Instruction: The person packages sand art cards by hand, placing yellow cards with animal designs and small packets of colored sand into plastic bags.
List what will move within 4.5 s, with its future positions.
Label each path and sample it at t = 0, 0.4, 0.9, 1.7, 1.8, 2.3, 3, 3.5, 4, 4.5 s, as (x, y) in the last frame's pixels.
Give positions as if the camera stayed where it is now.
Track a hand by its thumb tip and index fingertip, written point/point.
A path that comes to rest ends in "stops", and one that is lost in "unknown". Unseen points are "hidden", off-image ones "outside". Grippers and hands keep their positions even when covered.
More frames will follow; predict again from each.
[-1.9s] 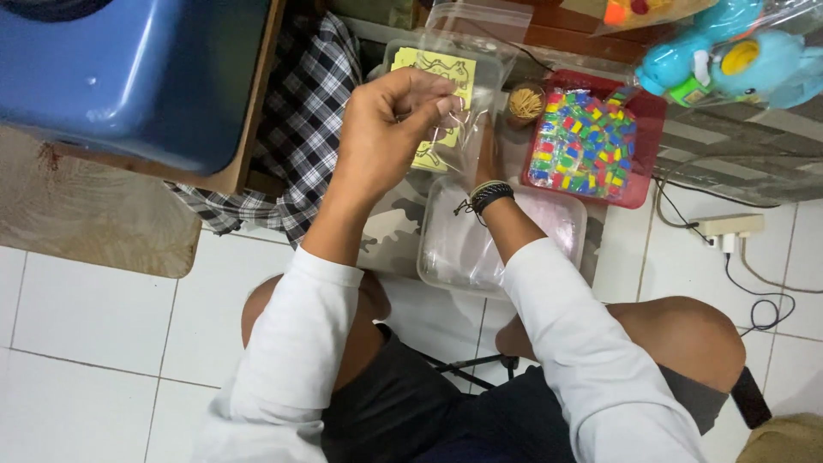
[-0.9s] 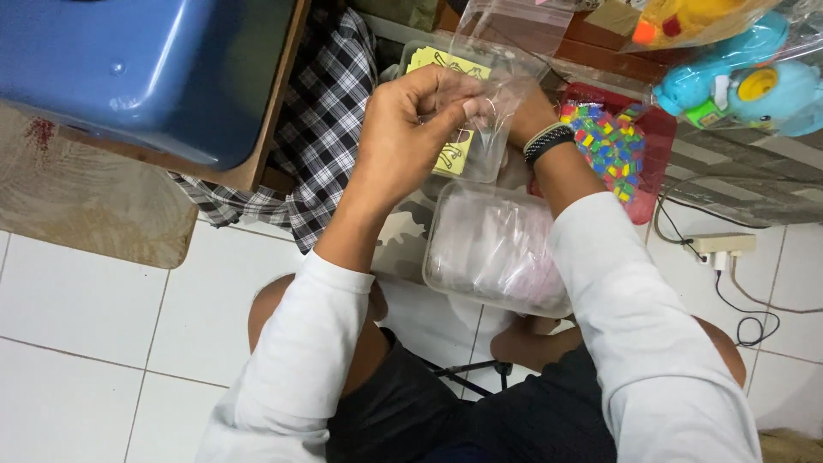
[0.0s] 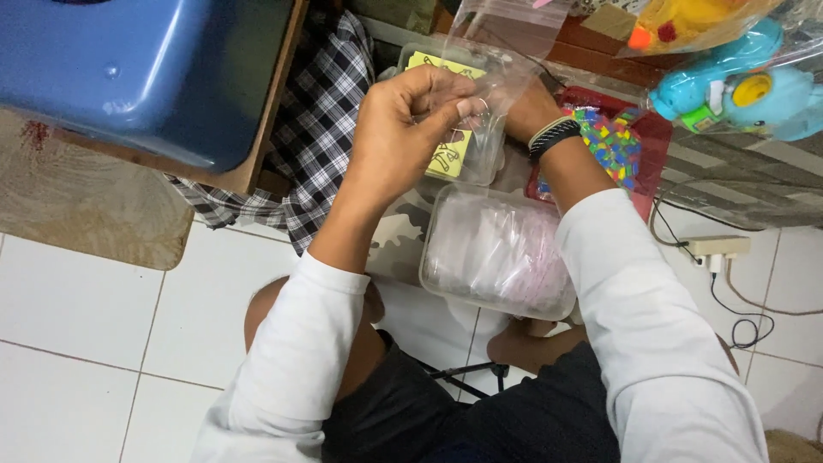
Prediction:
clear plastic bag: (499, 54) (481, 54) (537, 128) (574, 180) (572, 186) (570, 187) (567, 196) (571, 178) (553, 159) (563, 148)
yellow deer card: hidden (485, 95) (717, 116) (651, 142) (637, 147) (633, 158) (553, 216) (552, 196) (537, 179) (547, 169)
left hand: (473, 107)/(472, 96) (465, 101)/(464, 89) (517, 151)/(519, 143) (561, 207)/(582, 187) (567, 209)/(579, 204) (560, 208)/(581, 182) (570, 197)/(580, 186) (528, 202)/(537, 180) (527, 188)/(534, 169) (534, 180)/(543, 162)
right hand: (476, 100)/(477, 97) (522, 109)/(519, 92) (791, 131)/(804, 139) (718, 146)/(741, 149) (701, 148)/(719, 148) (696, 150)/(710, 138) (587, 207)/(598, 194) (607, 192)/(620, 189) (596, 203)/(597, 181) (662, 165)/(667, 156)

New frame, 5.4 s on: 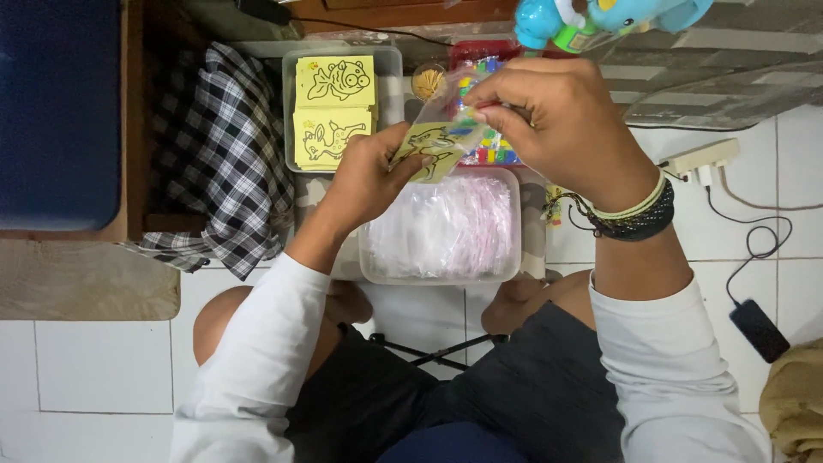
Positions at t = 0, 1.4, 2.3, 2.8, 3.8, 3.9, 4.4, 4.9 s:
clear plastic bag: (444, 129) (346, 71) (365, 75) (425, 115) (420, 106) (415, 108) (405, 128) (405, 114)
yellow deer card: (435, 148) (343, 99) (362, 106) (417, 132) (416, 131) (413, 132) (404, 139) (408, 140)
colored sand packet strip: (465, 122) (348, 110) (367, 116) (416, 146) (423, 139) (422, 138) (408, 164) (412, 163)
wooden toothpick: hidden hidden (443, 63) (457, 76) hidden hidden hidden hidden
left hand: (422, 161)/(418, 156) (335, 118)/(330, 87) (354, 119)/(352, 96) (402, 148)/(396, 135) (411, 148)/(415, 126) (411, 148)/(417, 124) (383, 115)/(392, 112) (360, 99)/(339, 49)
right hand: (487, 110)/(477, 102) (433, 78)/(446, 60) (461, 51)/(460, 52) (489, 56)/(491, 51) (460, 93)/(464, 25) (452, 103)/(453, 67) (440, 107)/(442, 107) (451, 86)/(447, 103)

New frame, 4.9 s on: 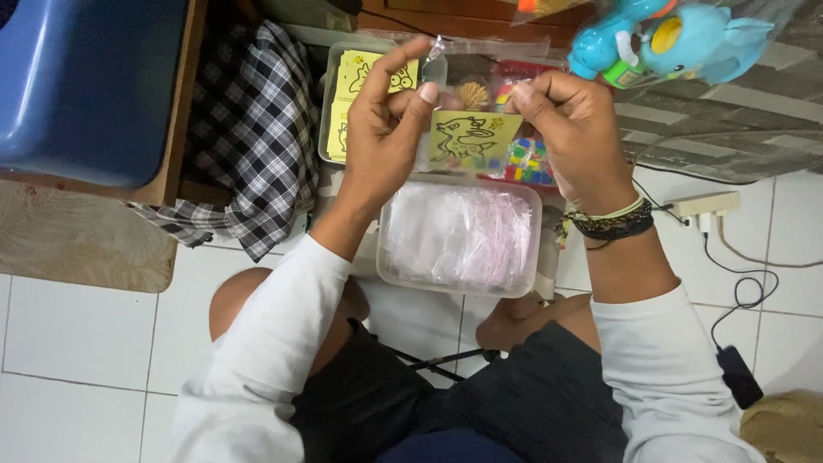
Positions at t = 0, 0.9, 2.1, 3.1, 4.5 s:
clear plastic bag: (473, 116) (461, 111) (464, 132) (531, 117) (602, 232)
yellow deer card: (471, 141) (458, 131) (463, 132) (530, 115) (602, 232)
colored sand packet strip: (471, 165) (461, 162) (469, 152) (539, 150) hidden
left hand: (434, 95)/(421, 44) (448, 113)/(451, 84) (447, 120)/(431, 118) (446, 103)/(447, 84) (402, 110)/(395, 108)
right hand: (521, 96)/(514, 112) (495, 118)/(502, 81) (501, 114)/(506, 116) (573, 98)/(581, 94) (596, 248)/(610, 229)

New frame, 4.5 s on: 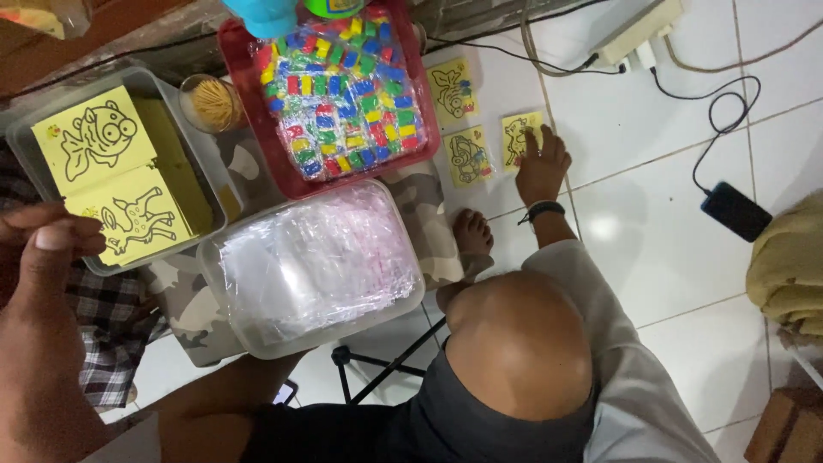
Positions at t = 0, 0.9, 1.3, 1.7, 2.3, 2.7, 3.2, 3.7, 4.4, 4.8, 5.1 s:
clear plastic bag: (521, 139) (517, 155) (514, 154) (518, 140) (510, 138) (507, 152) stops
yellow deer card: (521, 139) (517, 156) (514, 154) (518, 138) (510, 138) (507, 150) stops
clear plastic bag: hidden hidden hidden hidden hidden hidden (332, 249) (323, 258) (289, 262) (285, 275) (247, 260)
left hand: (57, 226)/(62, 217) (71, 238)/(98, 242) (76, 234)/(107, 244) (70, 245)/(90, 244) (100, 257)/(87, 239) (143, 289)/(123, 267) (190, 292)/(176, 270) (214, 289)/(200, 264) (267, 292)/(271, 275) (289, 301)/(299, 284) (264, 280)/(267, 262)
right hand: (523, 159)/(528, 131) (512, 132)/(510, 135) (512, 131)/(508, 121) (509, 167)/(510, 145) (516, 154)/(519, 127) (507, 70)/(502, 35) (347, 263)/(348, 223) (340, 245)/(333, 238) (315, 219)/(306, 204) (280, 256)/(264, 225) (273, 269)/(267, 234)

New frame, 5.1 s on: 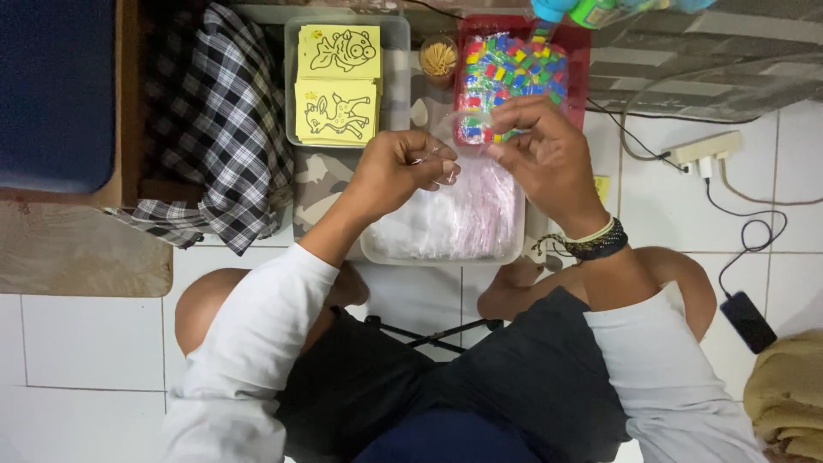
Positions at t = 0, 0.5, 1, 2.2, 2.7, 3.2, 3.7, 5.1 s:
clear plastic bag: (460, 139) (456, 153) (430, 128) (286, 51) (290, 48) (277, 15) (366, 72) (429, 133)
yellow deer card: (336, 112) (336, 112) (336, 112) (336, 112) (342, 115) (360, 103) (510, 9) (484, 124)
left hand: (449, 166)/(451, 157) (446, 167)/(447, 155) (406, 141)/(410, 127) (281, 56)/(272, 37) (281, 52)/(272, 35) (283, 46)/(278, 33) (355, 93)/(351, 83) (425, 172)/(430, 164)
right hand: (487, 145)/(495, 119) (466, 175)/(466, 151) (483, 130)/(481, 111) (342, 132)/(341, 72) (343, 131)/(336, 63) (374, 105)/(373, 75) outside (523, 82)/(521, 77)

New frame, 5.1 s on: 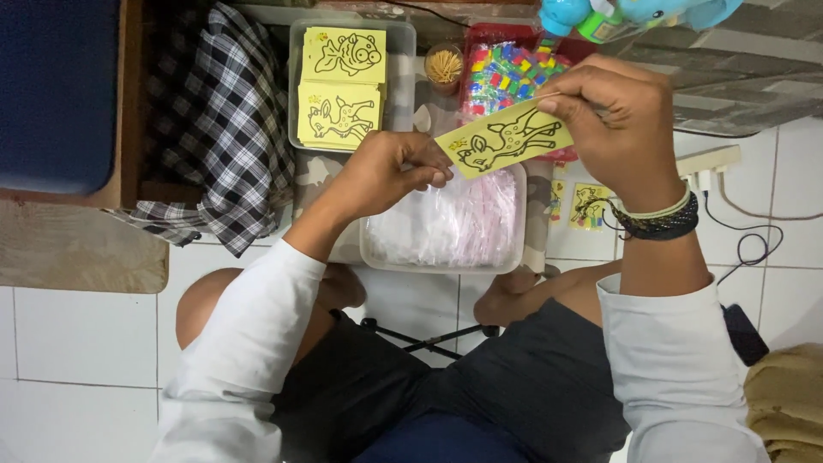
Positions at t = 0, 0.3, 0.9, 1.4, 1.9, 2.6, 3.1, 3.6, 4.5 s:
clear plastic bag: (447, 144) (447, 145) (446, 123) (451, 133) (448, 133) (451, 159) (453, 156) (461, 159) (446, 139)
yellow deer card: (504, 139) (493, 148) (543, 80) (547, 82) (532, 104) (509, 137) (513, 132) (491, 158) (436, 167)
left hand: (441, 183)/(446, 175) (440, 184)/(446, 171) (444, 175)/(446, 170) (445, 183)/(450, 171) (442, 182)/(460, 151) (448, 193)/(454, 181) (451, 183)/(461, 176) (454, 188)/(460, 179) (440, 145)/(445, 128)
right hand: (545, 101)/(543, 96) (532, 109)/(519, 102) (614, 42)/(635, 47) (616, 47)/(634, 50) (586, 66)/(605, 59) (546, 91)/(555, 86) (553, 84)/(561, 78) (520, 112)/(522, 109) (472, 150)/(473, 143)

